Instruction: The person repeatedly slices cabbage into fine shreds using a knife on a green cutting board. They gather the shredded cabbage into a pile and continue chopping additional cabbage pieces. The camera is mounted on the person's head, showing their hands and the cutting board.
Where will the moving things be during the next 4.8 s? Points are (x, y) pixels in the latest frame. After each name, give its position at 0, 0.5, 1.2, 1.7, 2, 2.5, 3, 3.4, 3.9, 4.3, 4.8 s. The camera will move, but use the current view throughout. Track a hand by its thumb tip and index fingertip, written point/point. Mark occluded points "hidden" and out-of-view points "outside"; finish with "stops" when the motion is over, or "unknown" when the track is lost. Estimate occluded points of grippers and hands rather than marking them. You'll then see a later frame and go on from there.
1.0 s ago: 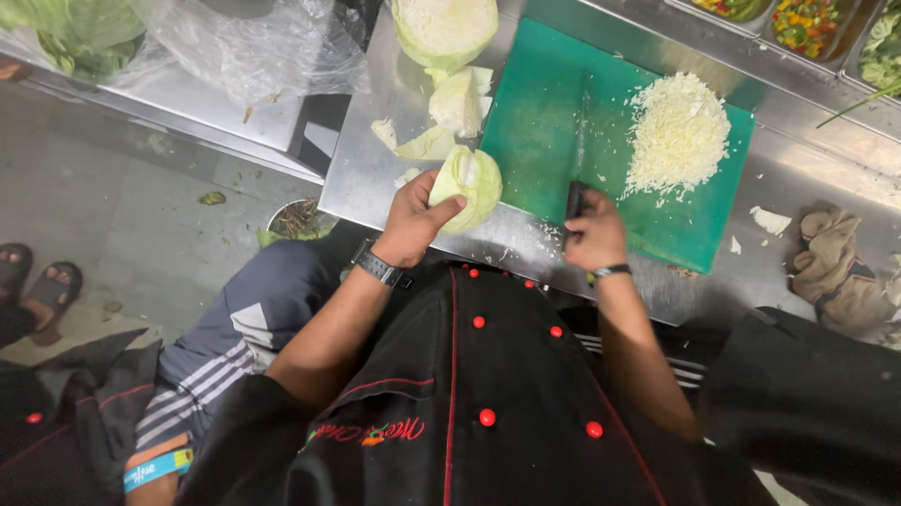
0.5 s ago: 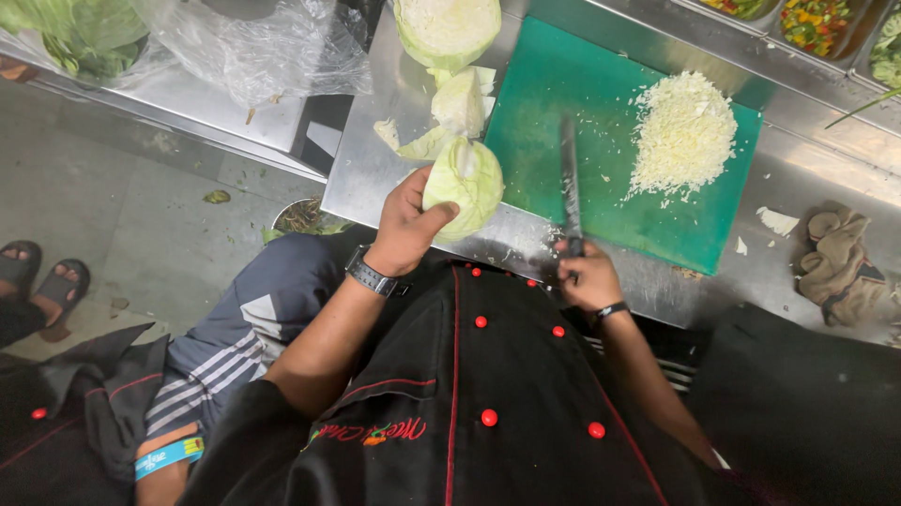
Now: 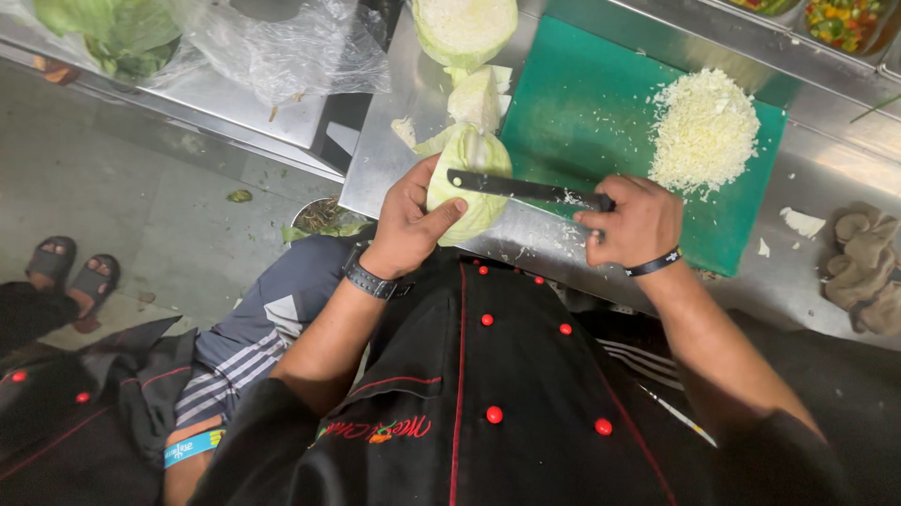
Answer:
pale green cabbage wedge: (470, 184) (445, 183) (437, 198) (434, 206) (433, 217) (455, 221) (472, 205) (558, 167) (567, 189) stops
black-handled knife: (542, 191) (514, 187) (507, 211) (498, 187) (533, 144) (520, 191) (569, 186) (596, 226) (602, 229) (596, 230) (589, 237)
left hand: (462, 205)/(462, 158) (435, 218)/(432, 164) (430, 228)/(426, 177) (426, 229)/(424, 180) (425, 232)/(426, 189) (436, 242)/(445, 193) (464, 194)/(451, 173) (543, 162)/(495, 129) (545, 193)/(573, 189) (558, 177)/(592, 179) (556, 169)/(581, 184)
right hand: (595, 233)/(581, 222) (569, 201)/(588, 184) (557, 228)/(566, 211) (531, 192)/(569, 177) (579, 184)/(563, 169) (572, 211)/(563, 203) (574, 259)/(567, 243) (584, 296)/(580, 280) (587, 309)/(578, 297) (597, 284)/(609, 266) (596, 281)/(598, 262)

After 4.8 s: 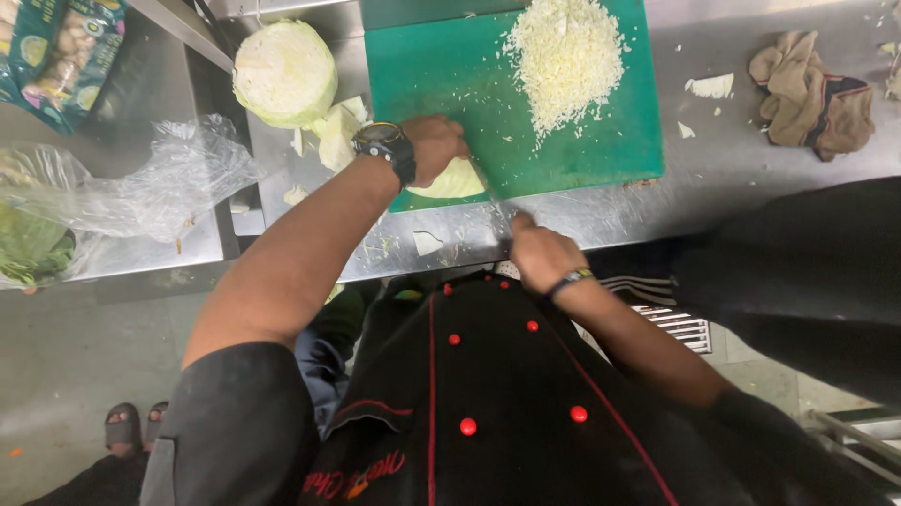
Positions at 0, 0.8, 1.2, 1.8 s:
black-handled knife: (497, 201) (485, 191) (480, 191) (476, 195)
right hand: (522, 238)/(519, 219) (510, 245)/(509, 225) (507, 236)/(508, 218) (500, 240)/(499, 222)

